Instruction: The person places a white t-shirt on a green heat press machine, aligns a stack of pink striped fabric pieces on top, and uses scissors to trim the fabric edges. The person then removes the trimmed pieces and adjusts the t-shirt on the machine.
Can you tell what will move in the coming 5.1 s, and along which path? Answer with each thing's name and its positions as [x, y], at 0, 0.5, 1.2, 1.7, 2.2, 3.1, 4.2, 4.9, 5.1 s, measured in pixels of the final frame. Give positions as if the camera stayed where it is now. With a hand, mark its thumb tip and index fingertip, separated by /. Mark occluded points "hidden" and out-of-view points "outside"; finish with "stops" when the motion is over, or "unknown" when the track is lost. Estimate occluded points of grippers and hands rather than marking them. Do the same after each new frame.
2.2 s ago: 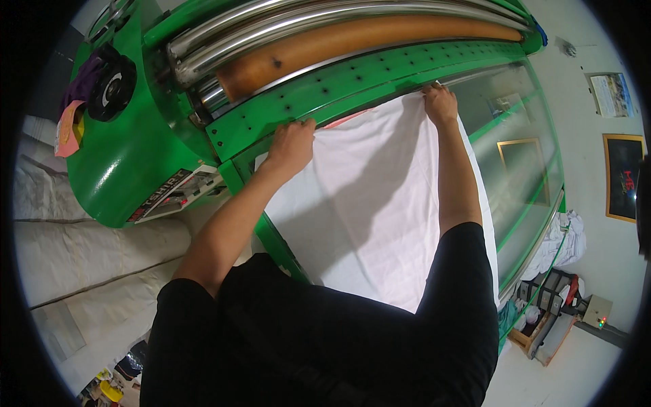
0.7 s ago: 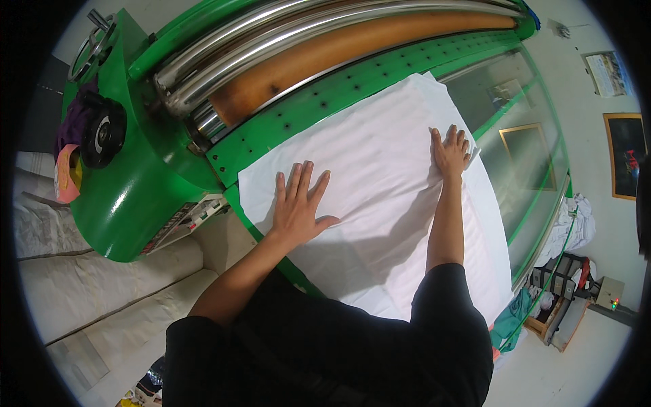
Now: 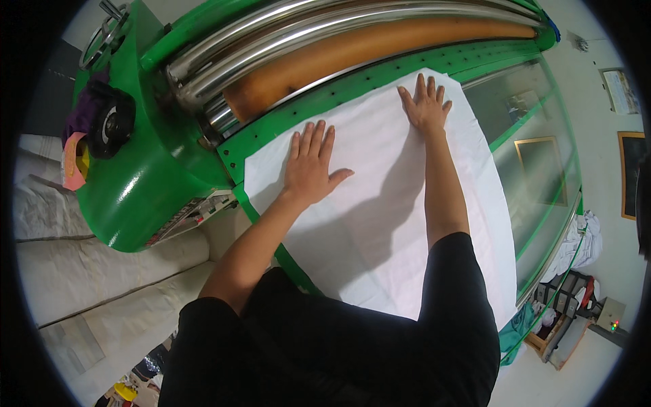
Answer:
white t-shirt fabric: [381, 193] [370, 176] stops
left hand: [349, 170]/[330, 129] [334, 140]/[319, 102] [340, 139]/[326, 99] [336, 133]/[317, 97] [334, 130]/[315, 95] [335, 131]/[314, 99] [338, 133]/[324, 98] [337, 130]/[321, 96] [337, 129]/[320, 94]
right hand: [401, 92]/[424, 77] [389, 65]/[412, 52] [394, 58]/[419, 48] [386, 63]/[410, 52] [390, 59]/[408, 48] [398, 79]/[424, 66] unknown

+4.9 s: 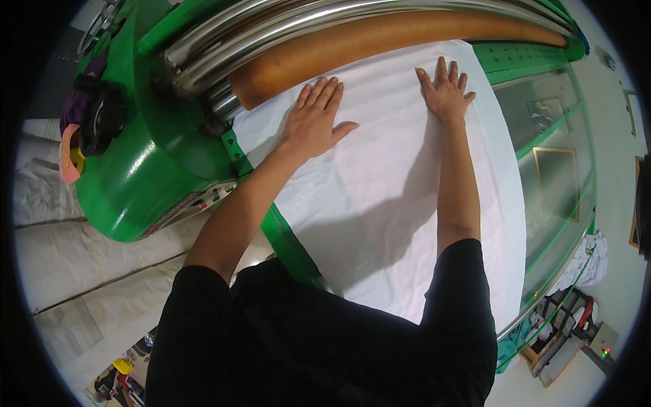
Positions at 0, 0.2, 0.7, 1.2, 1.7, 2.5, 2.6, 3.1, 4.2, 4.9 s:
white t-shirt fabric: [384, 175] [384, 174] [384, 173] [384, 172] [386, 172] [390, 186] [391, 186] [398, 188] [380, 186] hidden

